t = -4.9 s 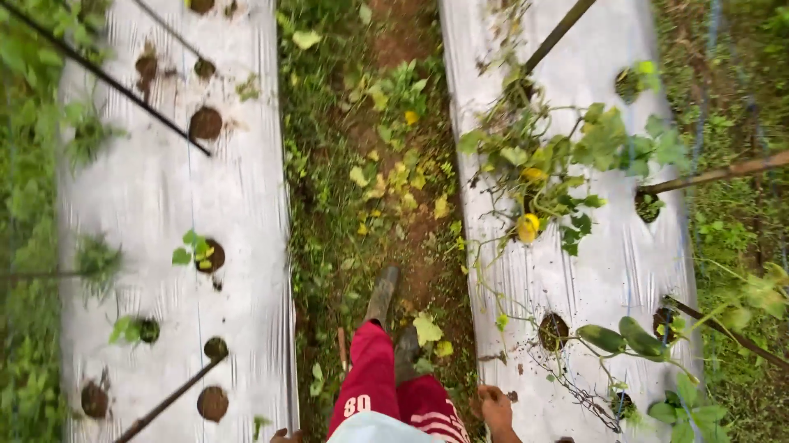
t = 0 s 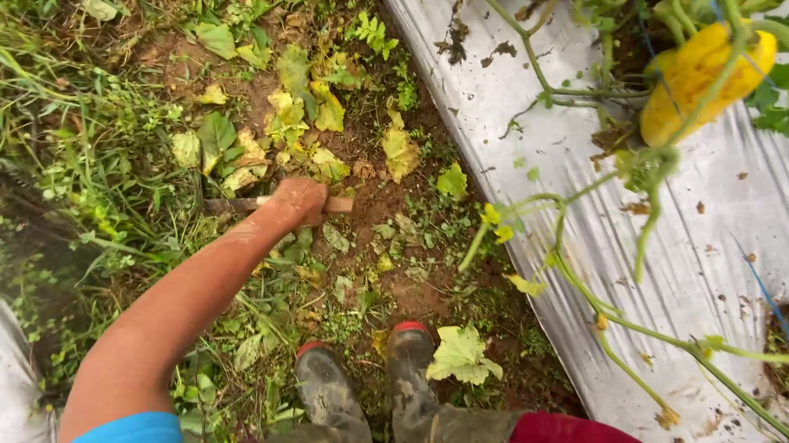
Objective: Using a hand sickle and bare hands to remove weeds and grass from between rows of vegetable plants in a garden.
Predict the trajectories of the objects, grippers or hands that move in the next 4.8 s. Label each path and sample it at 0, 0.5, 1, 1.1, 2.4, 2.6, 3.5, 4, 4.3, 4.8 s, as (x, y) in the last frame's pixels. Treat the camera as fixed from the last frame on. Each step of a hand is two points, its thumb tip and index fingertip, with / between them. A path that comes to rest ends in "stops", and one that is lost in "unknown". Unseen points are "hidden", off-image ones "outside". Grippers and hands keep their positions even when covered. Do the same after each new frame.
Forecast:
hand sickle with wooden handle: (264, 203) (267, 211) (276, 216) stops
small light green leaf: (452, 182) (452, 182) (452, 182) (452, 182) (413, 231) (421, 216) (428, 174) (396, 107) (428, 169) (422, 127)
left hand: (316, 221)/(313, 210) (316, 233)/(314, 223) (398, 239)/(388, 204) (443, 234)/(425, 190) (416, 226)/(411, 219) (420, 222)/(410, 201) (409, 157)/(412, 148) (372, 123)/(387, 111) (403, 157)/(419, 152) (402, 119)/(408, 125)

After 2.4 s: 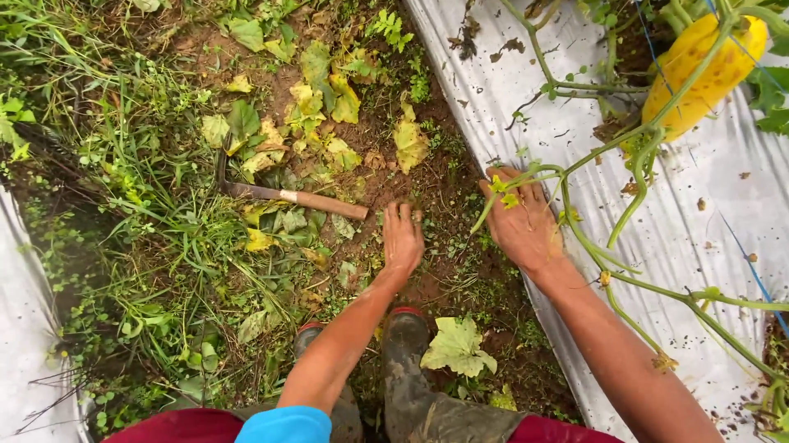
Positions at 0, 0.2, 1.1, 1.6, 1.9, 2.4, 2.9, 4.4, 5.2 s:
small light green leaf: (417, 217) (425, 203) (434, 162) (407, 97) (434, 156) (429, 115) (435, 146) (450, 172) (401, 143)
yellow leaf with brown spots: (409, 144) (409, 144) (409, 144) (409, 144) (399, 130) (398, 130) (397, 131) (391, 188) (391, 188)
left hand: (419, 212)/(416, 206) (424, 209)/(415, 188) (416, 145)/(420, 137) (383, 112)/(398, 101) (410, 144)/(426, 141) (411, 107)/(417, 113) (414, 158)/(425, 134) (455, 188)/(448, 169) (414, 145)/(397, 135)
right hand: (488, 210)/(480, 187) (489, 206)/(480, 183) (470, 186)/(466, 166) (473, 185)/(467, 165) (473, 185)/(466, 163) (473, 185)/(466, 165) (515, 164)/(513, 147) (467, 189)/(462, 174) (484, 182)/(476, 173)

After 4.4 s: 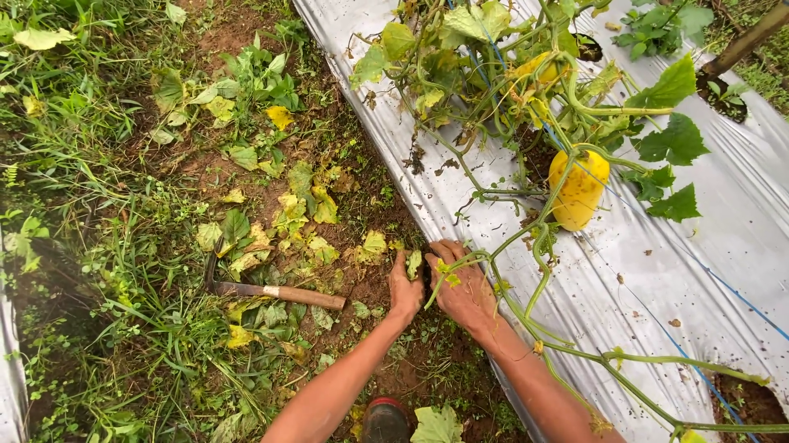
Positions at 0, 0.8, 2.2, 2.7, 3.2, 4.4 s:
small light green leaf: (414, 262) (371, 239) (424, 343) stops
left hand: (421, 276)/(413, 259) (383, 240)/(368, 232) (404, 346)/(411, 316) (403, 353)/(414, 333) (411, 341)/(413, 321) (416, 333)/(406, 326)

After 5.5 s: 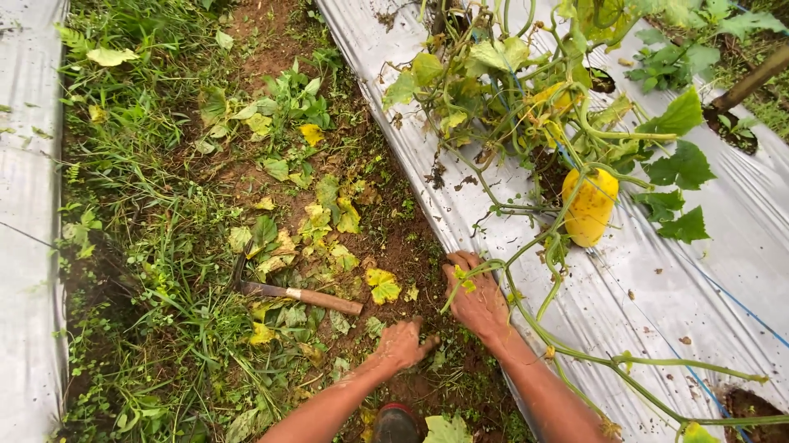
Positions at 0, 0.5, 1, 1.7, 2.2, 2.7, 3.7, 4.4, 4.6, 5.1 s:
left hand: (440, 336)/(422, 325) (442, 317)/(426, 279) (434, 301)/(433, 282) (430, 270)/(430, 267) (433, 301)/(434, 288) (434, 302)/(437, 289) (428, 300)/(431, 287) (429, 280)/(428, 276) (428, 287)/(425, 280) (429, 293)/(426, 288)
right hand: (483, 261)/(472, 251) (450, 284)/(446, 269) (446, 284)/(443, 268) (431, 301)/(438, 256) (430, 323)/(424, 274) (442, 310)/(423, 279) (446, 303)/(430, 283) (447, 299)/(435, 280) (449, 298)/(437, 279) (442, 309)/(431, 275)

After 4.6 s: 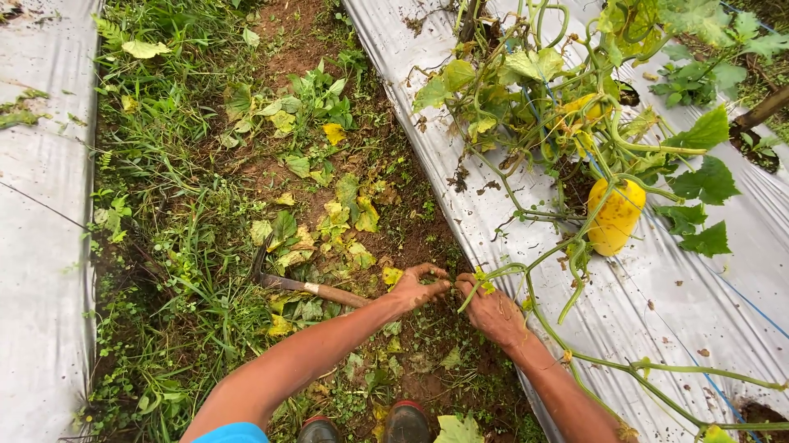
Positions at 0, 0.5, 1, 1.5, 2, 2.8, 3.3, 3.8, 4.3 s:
left hand: (447, 288)/(444, 281) (447, 293)/(443, 288) (448, 292)/(447, 289) (448, 298)/(446, 293) (392, 255)/(395, 237) (532, 180)/(545, 170) (563, 206)/(560, 184) (538, 170)/(544, 175) (479, 233)/(482, 232)
right hand: (465, 299)/(455, 280) (459, 309)/(450, 276) (468, 305)/(453, 290) (466, 310)/(458, 300) (440, 320)/(436, 288) (526, 263)/(549, 236) (525, 262)/(544, 238) (524, 263)/(545, 238) (548, 277)/(566, 259)

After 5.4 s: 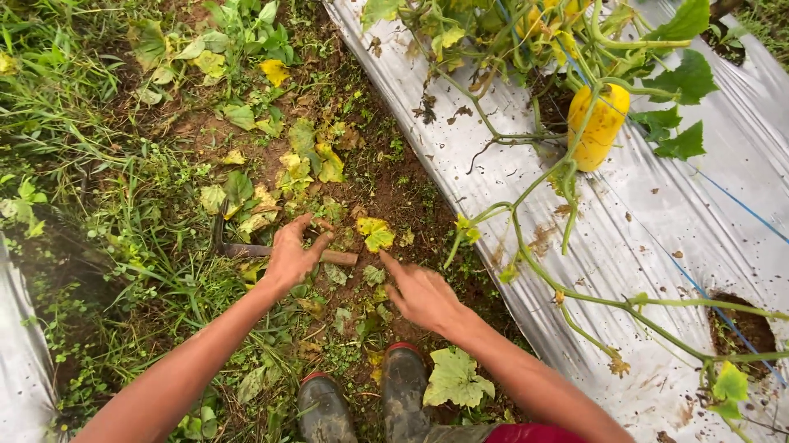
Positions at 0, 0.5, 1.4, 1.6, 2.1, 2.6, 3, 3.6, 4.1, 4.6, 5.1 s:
dark dried leaf scraps: (425, 108) (425, 108) (435, 99) (423, 98) (420, 117) (426, 115) (429, 107) (430, 111) (432, 114) (428, 128) (432, 137)
left hand: (327, 242)/(319, 230) (340, 237)/(343, 232) (322, 247)/(326, 242) (320, 243)/(323, 238) (325, 245)/(324, 240) (327, 245)/(324, 241) (327, 246)/(325, 242) (331, 246)/(327, 242) (325, 245)/(322, 241) (327, 247)/(322, 243) (321, 251)/(317, 249)
right hand: (389, 290)/(378, 256) (415, 141)/(440, 110) (419, 92)/(437, 77) (424, 76)/(430, 79) (421, 97)/(420, 101) (425, 89)/(426, 84) (433, 70)/(427, 75) (430, 77)/(428, 81) (428, 87)/(429, 90) (429, 99)/(428, 104) (428, 117)/(427, 119)

